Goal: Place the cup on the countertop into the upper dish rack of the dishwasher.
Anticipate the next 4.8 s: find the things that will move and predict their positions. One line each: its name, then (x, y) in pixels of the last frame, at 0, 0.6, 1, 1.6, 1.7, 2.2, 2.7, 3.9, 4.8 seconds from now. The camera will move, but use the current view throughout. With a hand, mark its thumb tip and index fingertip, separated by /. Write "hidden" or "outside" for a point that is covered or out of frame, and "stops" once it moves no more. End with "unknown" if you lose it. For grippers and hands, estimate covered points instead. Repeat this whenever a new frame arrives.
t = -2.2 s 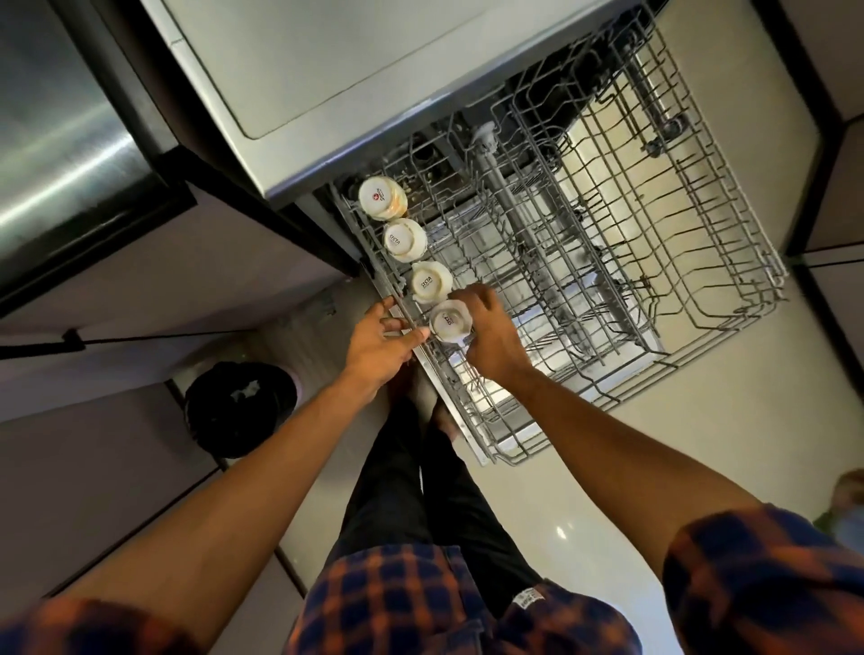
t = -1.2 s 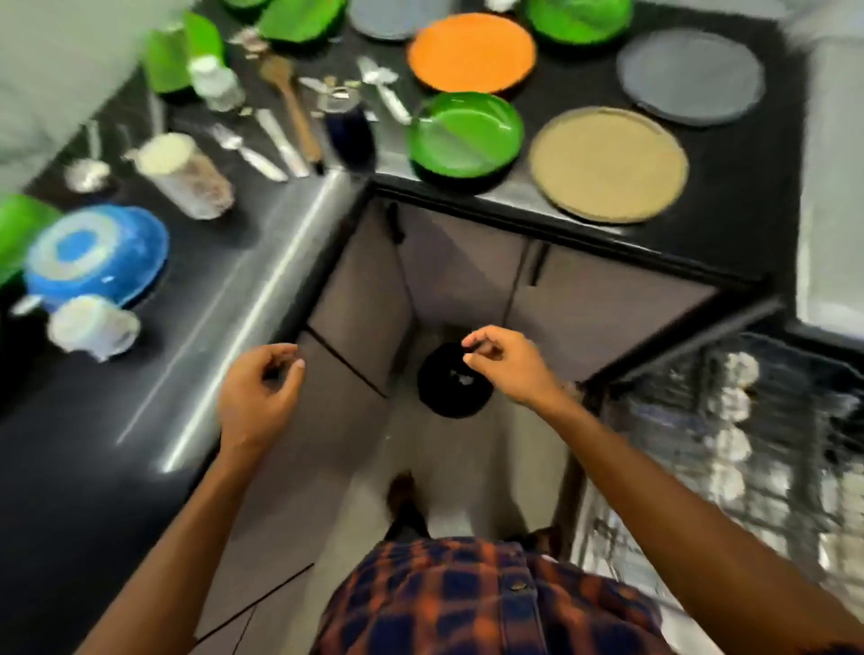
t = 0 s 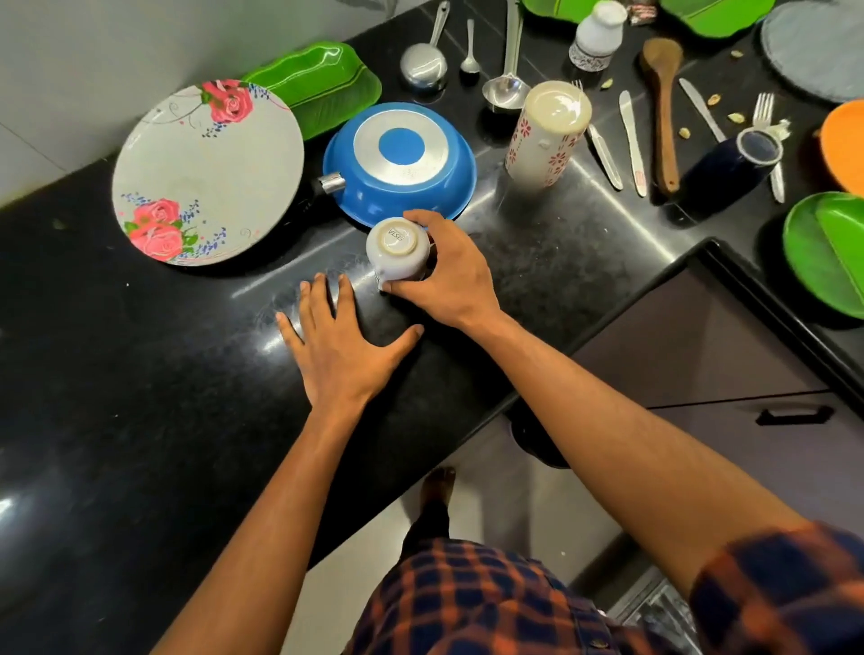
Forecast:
small white teacup: (398, 249) (753, 490) outside outside outside outside outside hidden hidden
left hand: (416, 323)/(339, 276) (627, 416)/(622, 410) outside outside outside outside outside (761, 479)/(776, 479) (652, 248)/(627, 202)
right hand: (382, 284)/(408, 218) (723, 509)/(790, 482) outside outside outside outside outside outside (715, 194)/(797, 151)

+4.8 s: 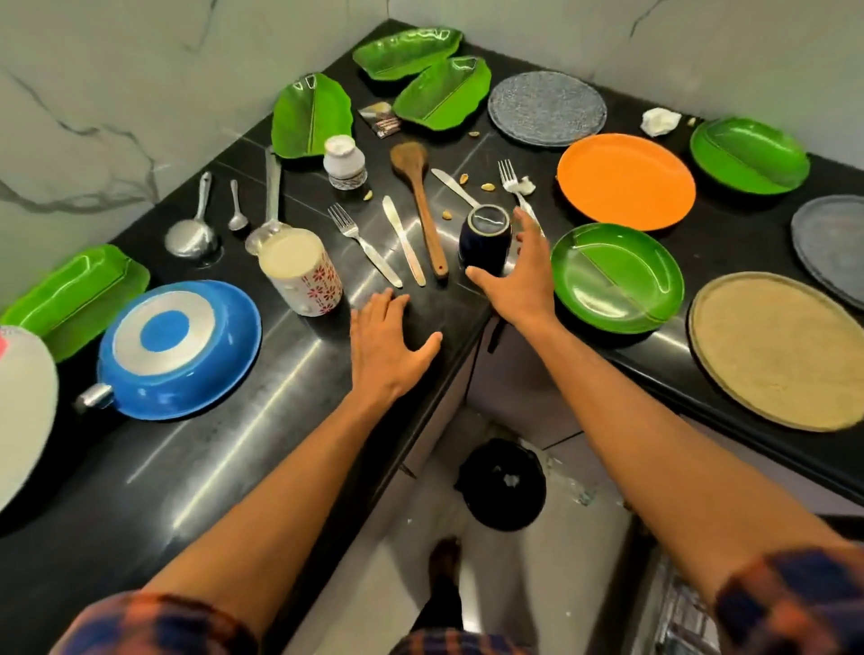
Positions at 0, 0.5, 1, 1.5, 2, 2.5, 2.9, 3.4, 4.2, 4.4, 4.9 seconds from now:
dark blue mug: (486, 238) (485, 235) (560, 338) outside outside outside outside outside outside stops
left hand: (437, 334)/(406, 299) (437, 328)/(407, 297) (440, 344)/(440, 340) (651, 582)/(649, 581) outside outside outside outside outside (698, 595)/(702, 581) (382, 385)/(386, 368)
right hand: (466, 272)/(515, 216) (456, 255)/(498, 204) (529, 367)/(577, 306) outside outside outside outside outside outside outside (516, 396)/(516, 386)

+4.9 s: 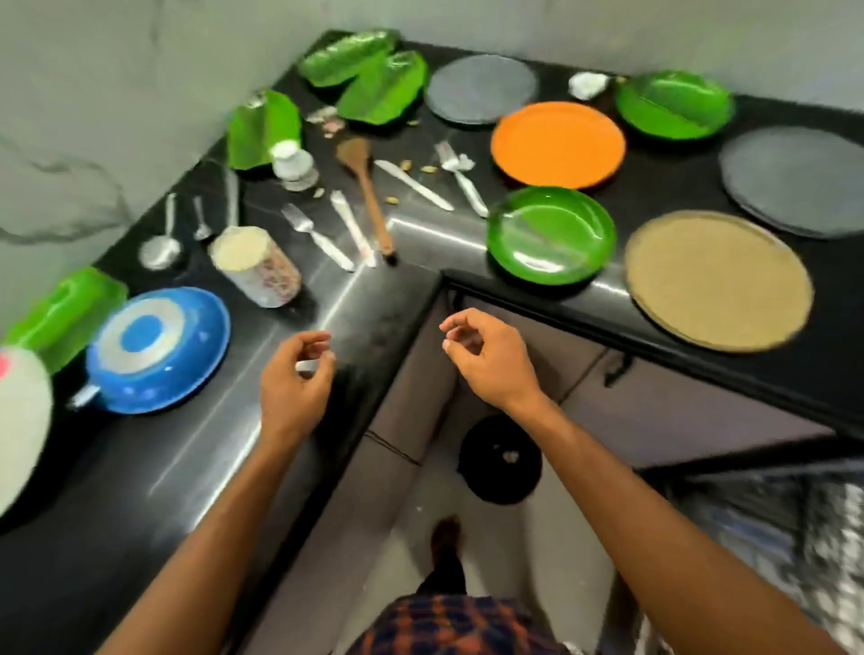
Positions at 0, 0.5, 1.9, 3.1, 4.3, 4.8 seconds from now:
cream mug with red flowers: (255, 266) (255, 266) (526, 371) outside outside outside
left hand: (328, 356)/(328, 340) (288, 342)/(258, 332) (377, 372)/(377, 366) outside/(833, 517) (838, 544)/(833, 509) (845, 548)/(828, 505)
right hand: (447, 347)/(443, 337) (255, 300)/(270, 229) (501, 403)/(548, 330) outside outside outside

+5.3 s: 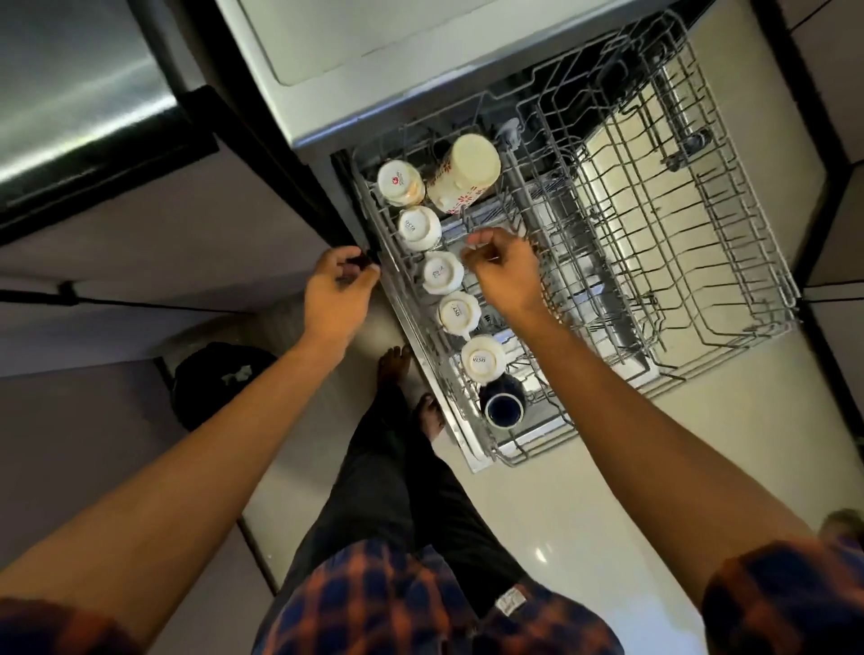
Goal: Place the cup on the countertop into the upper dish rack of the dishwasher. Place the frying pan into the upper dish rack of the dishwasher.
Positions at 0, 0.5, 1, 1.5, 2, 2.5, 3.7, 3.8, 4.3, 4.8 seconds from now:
white footed cup with patterned rim: outside outside outside outside outside outside outside outside (459, 341) (503, 248)
left hand: (372, 267)/(360, 255) outside outside outside outside outside outside outside (308, 408)/(310, 409) (406, 275)/(381, 259)
right hand: (464, 256)/(463, 245) (164, 395)/(157, 378) outside outside outside outside outside outside (442, 381)/(466, 317) (478, 274)/(514, 230)

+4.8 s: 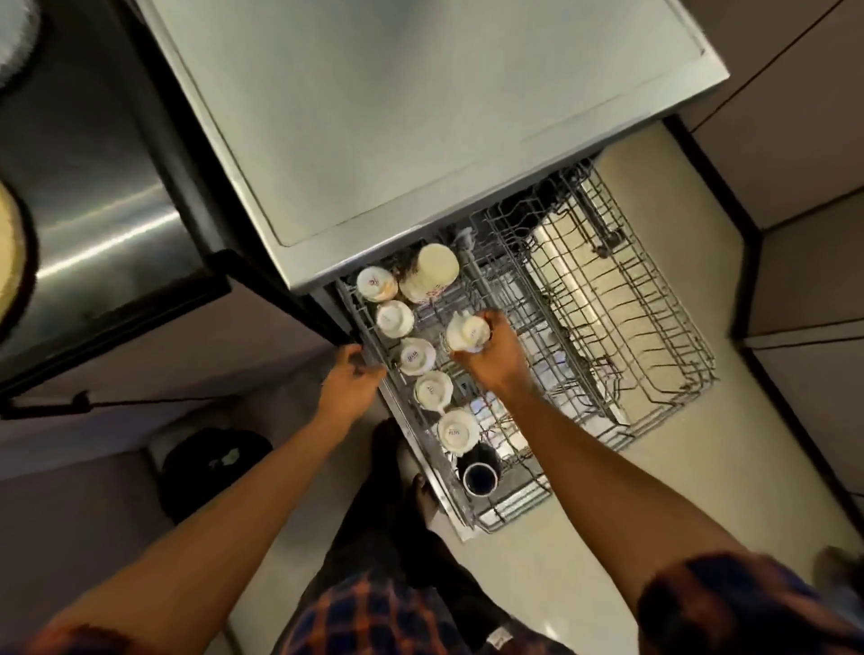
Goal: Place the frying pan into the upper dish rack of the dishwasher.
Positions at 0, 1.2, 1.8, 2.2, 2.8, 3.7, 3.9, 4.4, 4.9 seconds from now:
white footed cup with patterned rim: (466, 335) (445, 317) stops
left hand: (385, 364)/(364, 351) (386, 339)/(375, 330) (383, 344)/(374, 336) (349, 363)/(348, 355) outside outside outside outside outside
right hand: (446, 359)/(473, 320) (427, 331)/(452, 302) (453, 318)/(464, 312) (427, 381)/(432, 376) outside outside outside outside outside

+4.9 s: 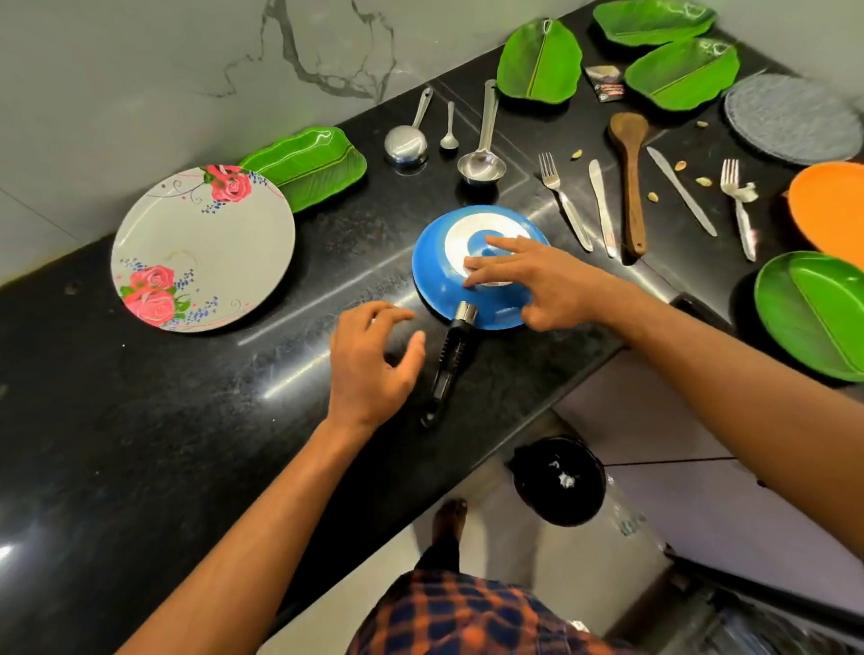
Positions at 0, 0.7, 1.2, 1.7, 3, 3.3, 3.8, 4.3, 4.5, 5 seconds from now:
blue frying pan: (481, 266) (499, 270) (530, 293) (682, 351) outside outside outside outside outside outside
left hand: (417, 335)/(410, 318) (417, 355)/(396, 327) (449, 355)/(441, 329) (550, 402)/(557, 393) outside outside outside outside outside outside
right hand: (534, 310)/(470, 283) (455, 346)/(500, 324) (539, 369)/(574, 360) (722, 484)/(755, 479) outside outside outside outside outside outside

